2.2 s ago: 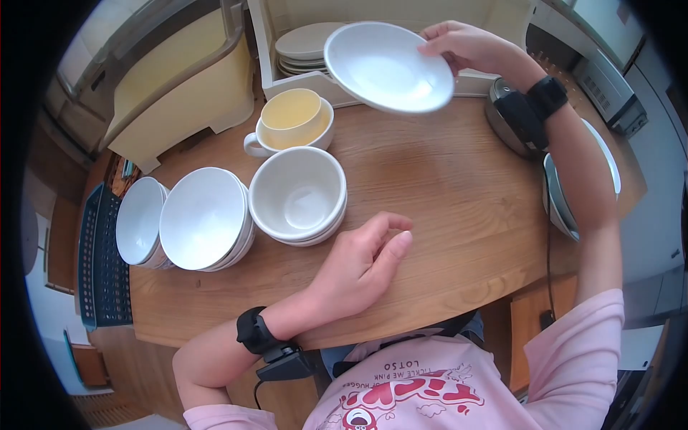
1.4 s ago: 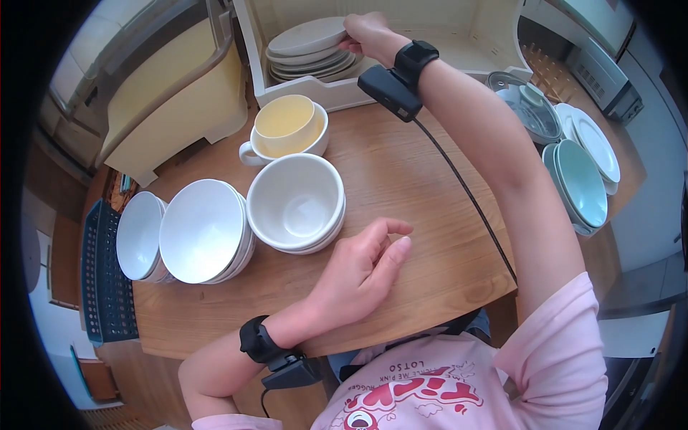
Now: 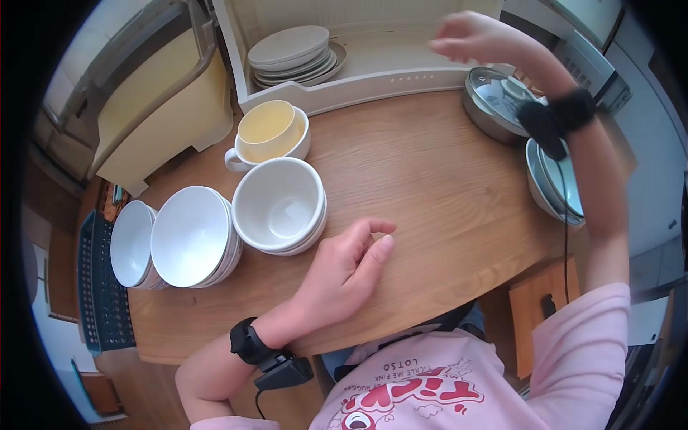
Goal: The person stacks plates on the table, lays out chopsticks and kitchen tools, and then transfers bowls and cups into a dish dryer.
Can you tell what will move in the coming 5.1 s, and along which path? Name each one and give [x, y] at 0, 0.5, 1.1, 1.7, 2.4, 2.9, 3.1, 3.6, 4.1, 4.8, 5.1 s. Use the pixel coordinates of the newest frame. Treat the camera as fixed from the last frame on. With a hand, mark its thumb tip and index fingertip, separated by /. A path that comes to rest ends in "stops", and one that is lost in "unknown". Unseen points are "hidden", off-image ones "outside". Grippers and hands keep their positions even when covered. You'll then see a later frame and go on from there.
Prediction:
teal bowl: [562, 181] [568, 176] [567, 176] [579, 150] [446, 172] [432, 188] stops
teal bowl: [544, 185] [544, 185] [548, 185] [558, 158] [441, 226] [432, 242] stops
pale grey shallow bowl: [541, 200] [541, 200] [541, 200] [541, 200] [541, 200] [541, 200] [541, 200] [541, 200] [556, 186] [550, 182] [533, 109]
left hand: [387, 241]/[392, 233] [393, 240]/[394, 234] [390, 237]/[396, 233] [392, 238]/[396, 233] [388, 235]/[390, 226] [379, 228]/[386, 216] [382, 229]/[384, 218] stops
right hand: [432, 49]/[443, 48] [561, 151]/[565, 146] [557, 150]/[554, 148] [567, 119]/[561, 115] [448, 135]/[445, 133] [436, 152]/[433, 147] [439, 151]/[435, 144] [560, 149]/[564, 146] [558, 160]/[561, 150] [555, 143]/[558, 142] [539, 79]/[544, 86]

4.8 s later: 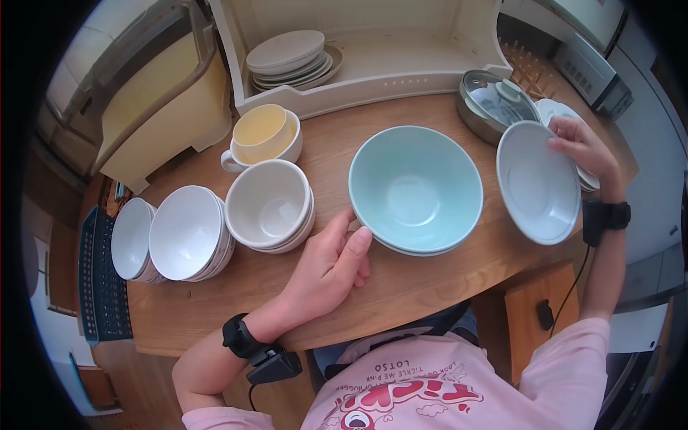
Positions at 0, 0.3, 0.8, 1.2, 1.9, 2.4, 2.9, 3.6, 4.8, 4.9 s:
teal bowl: [416, 189] [416, 189] [416, 189] [416, 189] [416, 189] [414, 188] [404, 178] [346, 21] [364, 40] [368, 42]
pale grey shallow bowl: [539, 183] [519, 108] [390, 32] [376, 46] [366, 46] [351, 52] stops
right hand: [549, 144]/[552, 143] [531, 79]/[537, 85] [431, 30]/[430, 36] [412, 44]/[410, 46] [394, 42]/[407, 43] [429, 142]/[423, 127] [419, 125]/[416, 117] [397, 16]/[398, 24] [400, 39]/[402, 45] [400, 39]/[404, 49]

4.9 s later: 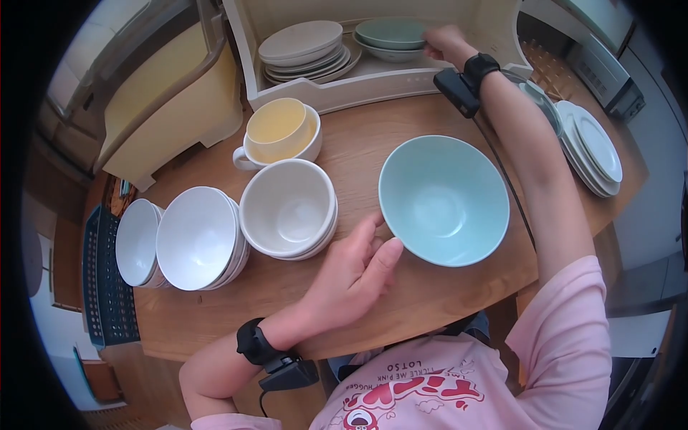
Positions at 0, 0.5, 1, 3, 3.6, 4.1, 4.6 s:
teal bowl: [444, 201] [444, 201] [449, 205] [391, 27] stops
left hand: [400, 243]/[395, 219] [400, 243]/[393, 222] [385, 233]/[394, 217] [400, 246]/[399, 218] stops
right hand: [420, 34]/[424, 43] [416, 90]/[430, 90] [449, 162]/[447, 160] [418, 37]/[423, 41] [400, 24]/[417, 38] [474, 18]/[486, 10] [527, 80]/[531, 91]

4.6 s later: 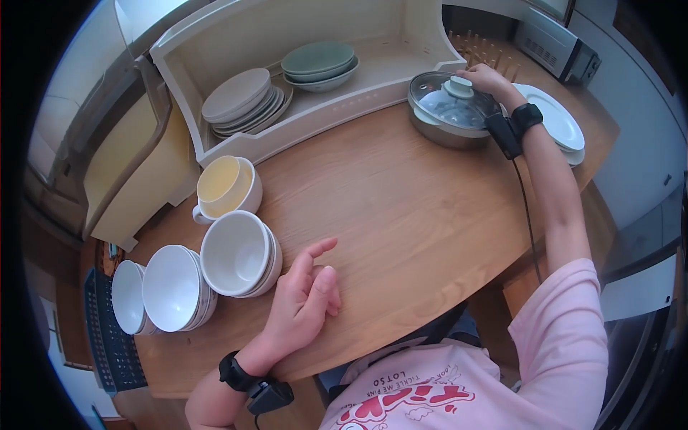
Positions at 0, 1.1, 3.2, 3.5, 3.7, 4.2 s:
steel pot with glass lid: [451, 109] [406, 139] [388, 53] stops
right hand: [458, 73]/[467, 83] [457, 106]/[450, 117] [414, 47]/[418, 46] [411, 49]/[415, 51] [407, 51]/[412, 54] [389, 48]/[410, 31]

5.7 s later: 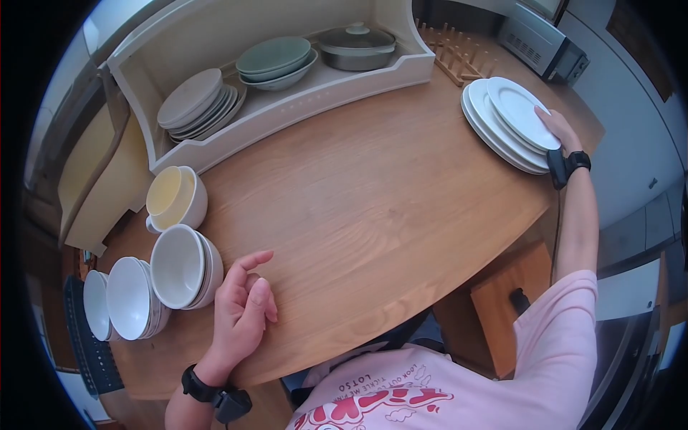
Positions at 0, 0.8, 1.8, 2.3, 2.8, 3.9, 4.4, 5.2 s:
white wide-rimmed plate: [523, 114] [491, 122] [327, 168] [327, 168] [327, 168] [331, 164] [326, 161] [433, 38]
plain white plate: [511, 127] [477, 146] hidden hidden hidden hidden hidden [333, 167]
stack of large white plates: [497, 133] [467, 154] [339, 248] stops
wooden peg plate rack: [455, 56] [455, 56] [455, 56] [456, 54] [469, 85] [476, 183] stops
left hand: [261, 277]/[269, 255] [279, 270]/[286, 251] [281, 271]/[295, 274] [280, 270]/[296, 276] [282, 275]/[294, 281] [281, 175]/[244, 166] [279, 168]/[246, 165] [300, 153]/[272, 125]
right hand: [535, 107]/[537, 120] [507, 108]/[513, 108] [407, 73]/[417, 70] [456, 62]/[458, 57] [474, 100]/[468, 101] [452, 181]/[463, 161] [386, 154]/[422, 147] outside

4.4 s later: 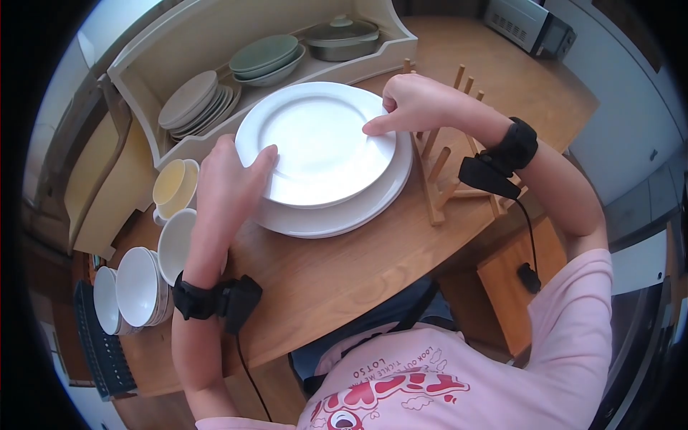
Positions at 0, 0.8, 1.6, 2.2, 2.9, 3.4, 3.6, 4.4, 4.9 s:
white wide-rimmed plate: [316, 143] [403, 20] [447, 23] [448, 29] [404, 33] [364, 37] [354, 42] [377, 9] [440, 19]
plain white plate: hidden [320, 146] [320, 146] [318, 148] [318, 150] [302, 152] [298, 142] [299, 163] [301, 162]
left hand: [271, 150]/[241, 152] [288, 134]/[262, 112] [264, 157]/[247, 150] [254, 154]/[245, 152] [265, 150]/[254, 158] [239, 136]/[242, 136] [227, 124]/[236, 124] [240, 141]/[243, 140] [242, 146]/[243, 149]
right hand: [369, 130]/[404, 121] outside outside outside outside outside [385, 10]/[384, 1] outside outside

